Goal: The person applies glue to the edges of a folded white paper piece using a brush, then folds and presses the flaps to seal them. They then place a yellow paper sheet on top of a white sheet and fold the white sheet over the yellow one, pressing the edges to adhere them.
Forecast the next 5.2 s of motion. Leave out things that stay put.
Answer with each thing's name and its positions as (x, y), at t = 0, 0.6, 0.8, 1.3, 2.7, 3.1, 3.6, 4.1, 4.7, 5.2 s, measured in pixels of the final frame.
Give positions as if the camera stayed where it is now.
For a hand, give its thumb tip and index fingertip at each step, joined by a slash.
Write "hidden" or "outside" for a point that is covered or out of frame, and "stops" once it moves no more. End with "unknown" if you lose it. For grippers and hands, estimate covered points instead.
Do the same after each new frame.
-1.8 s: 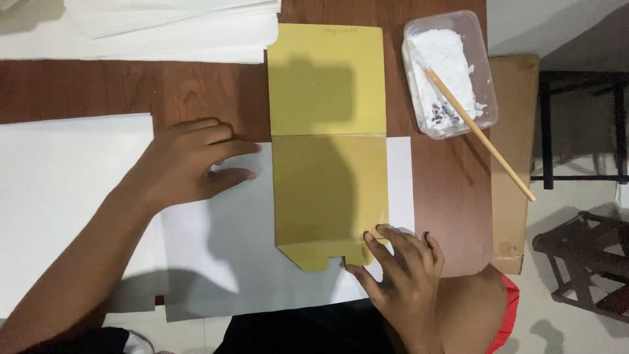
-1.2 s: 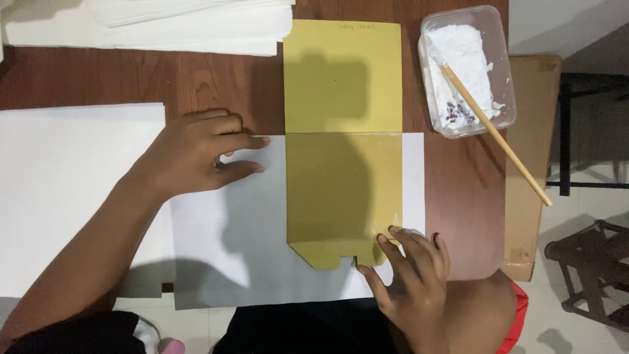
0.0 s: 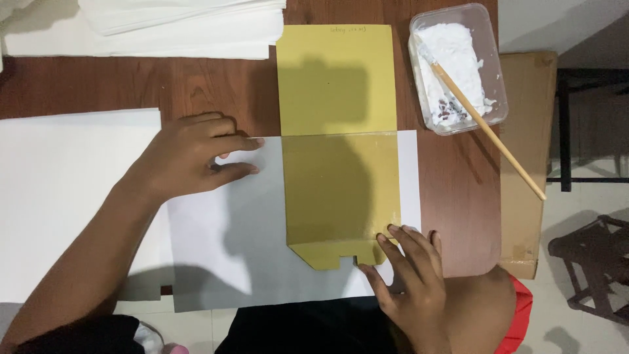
white paper sheet: (265, 218) (269, 221) (276, 223) (271, 247) (366, 224) (371, 217) (367, 214) (370, 229) (363, 221) (364, 221)
yellow card template: (339, 142) (340, 142) (346, 142) (345, 143) (358, 92) stops
left hand: (253, 168)/(258, 148) (257, 168)/(261, 146) (257, 167)/(259, 147) (239, 245)/(219, 266) (389, 305)/(365, 312) (383, 303)/(369, 300) (381, 309)/(370, 299) (345, 197)/(352, 166) (343, 197)/(359, 159) (339, 200)/(363, 152)
right hand: (363, 264)/(380, 241) (370, 267)/(385, 243) (379, 272)/(387, 245) (375, 270)/(385, 258) (414, 273)/(395, 252) (428, 266)/(414, 238) (409, 241)/(411, 236) (417, 239)/(431, 224) (417, 226)/(420, 213) (423, 226)/(424, 201)

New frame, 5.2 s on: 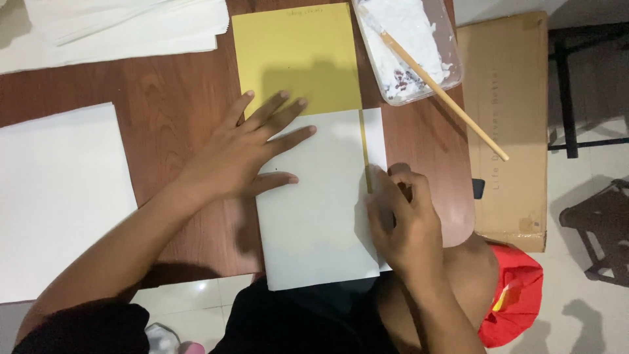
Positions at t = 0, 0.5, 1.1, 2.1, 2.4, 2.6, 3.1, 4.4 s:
left hand: (295, 181)/(313, 130) (292, 159)/(314, 130) (290, 155)/(311, 129) (292, 168)/(309, 127) (294, 178)/(311, 126) stops
right hand: (379, 198)/(374, 172) (346, 205)/(340, 184) (280, 300)/(248, 238) (379, 187)/(372, 171) (375, 186)/(366, 177) (389, 175)/(381, 156) (372, 179)/(366, 163) (292, 253)/(275, 201)

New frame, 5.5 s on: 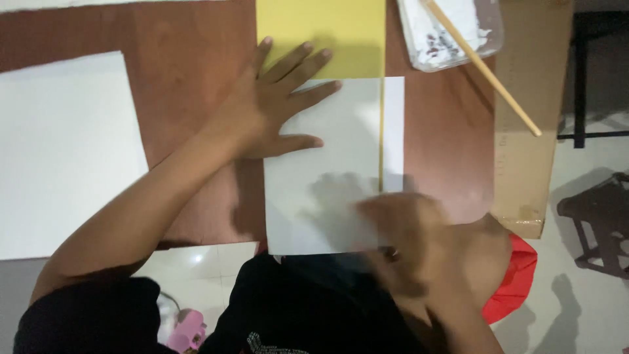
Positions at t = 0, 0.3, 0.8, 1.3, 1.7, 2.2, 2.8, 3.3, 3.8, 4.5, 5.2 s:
white paper sheet: (332, 167) (332, 169) (336, 170) (331, 173) (323, 170) (324, 167) (333, 153) (327, 156) (318, 159) stops
yellow card template: (320, 37) (320, 37) (320, 37) (320, 37) (320, 37) (320, 37) (316, 22) (316, 11) (318, 13) (321, 42) (321, 42)
left hand: (319, 142)/(338, 85) (317, 141)/(335, 86) (320, 141)/(336, 87) (319, 143)/(336, 86) (319, 143)/(335, 86) (319, 142)/(336, 86) (330, 142)/(337, 108) (343, 130)/(335, 100) (351, 107)/(376, 75) (352, 98)/(363, 87) (358, 108)/(359, 89)
right hand: (359, 251)/(361, 216) (422, 239)/(406, 243) (398, 232)/(398, 249) (389, 205)/(401, 183) (373, 216)/(368, 191) (358, 244)/(365, 206) (380, 229)/(410, 192) (377, 214)/(398, 172) (387, 214)/(374, 178) (390, 241)/(368, 195) (392, 261)/(383, 239)

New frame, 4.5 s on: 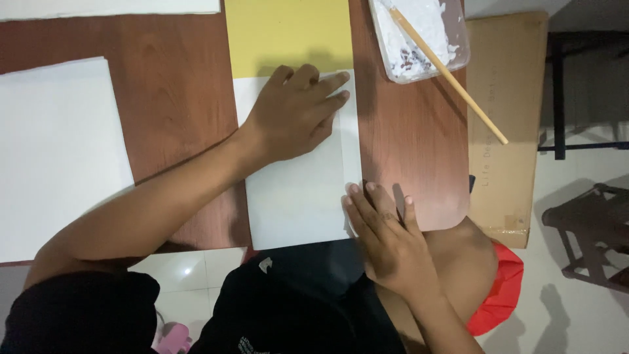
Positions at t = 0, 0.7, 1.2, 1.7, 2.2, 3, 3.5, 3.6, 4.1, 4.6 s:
white paper sheet: (300, 165) (302, 165) (303, 168) (300, 164) (305, 162) (313, 162) stops
left hand: (332, 106)/(342, 95) (338, 115)/(338, 97) (336, 105)/(342, 98) (333, 108)/(341, 99) (326, 101)/(326, 79) (324, 110)/(329, 67) (326, 110)/(333, 69) (326, 111)/(335, 79) (334, 160)/(345, 92) (330, 164)/(344, 87)
right hand: (371, 245)/(348, 200) (371, 264)/(363, 242) (336, 257)/(350, 167) (337, 290)/(343, 219) (355, 224)/(381, 205) (383, 182)/(384, 199) (382, 187)/(391, 212) (382, 191)/(392, 213) (385, 190)/(395, 213) (388, 183)/(395, 202)

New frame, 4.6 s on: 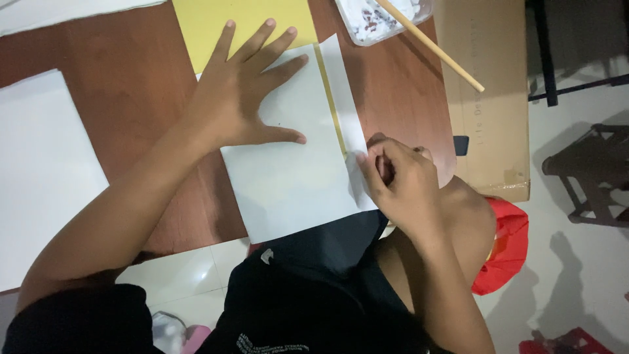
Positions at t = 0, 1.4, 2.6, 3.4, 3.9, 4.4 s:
white paper sheet: (287, 146) (286, 131) (276, 134) (275, 138) (278, 137) (277, 145)
yellow card template: (244, 22) (244, 22) (244, 22) (244, 22) (244, 22) (242, 5)
left hand: (305, 144)/(304, 62) (305, 167)/(307, 58) (305, 171)/(304, 59) (304, 172)/(306, 62) (304, 172)/(305, 61) (308, 135)/(303, 57)
right hand: (364, 154)/(374, 172) (362, 130)/(366, 144) (349, 191)/(339, 159) (347, 194)/(326, 161) (351, 188)/(352, 151) (348, 179)/(338, 137)

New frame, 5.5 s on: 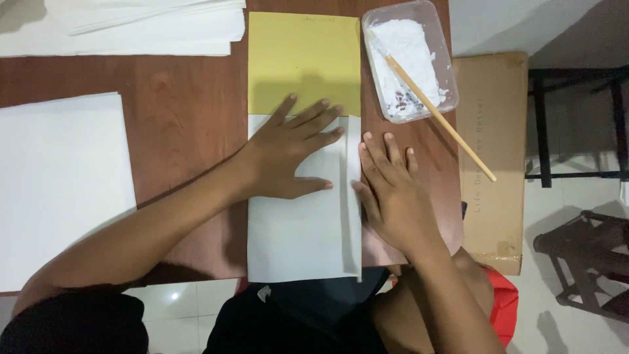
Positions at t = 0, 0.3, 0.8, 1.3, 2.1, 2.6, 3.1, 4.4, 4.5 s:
white paper sheet: (304, 199) (304, 199) (306, 201) (303, 204) (303, 207) (316, 208) (323, 208) (331, 202) (333, 201)
yellow card template: (304, 67) (305, 66) (303, 66) (309, 69) (309, 72) (312, 72) (313, 77) stops
left hand: (330, 185)/(340, 134) (329, 186)/(337, 140) (332, 192)/(336, 141) (327, 195)/(337, 152) (332, 192)/(353, 156) (332, 198)/(348, 143) (331, 201)/(348, 142) (329, 188)/(342, 116) (328, 189)/(340, 115)
right hand: (355, 182)/(358, 145) (350, 179)/(355, 138) (354, 176)/(359, 135) (354, 175)/(358, 134) (344, 200)/(365, 180) (382, 181)/(383, 196) (399, 181)/(397, 196) (396, 187)/(409, 202) (399, 186)/(411, 203)

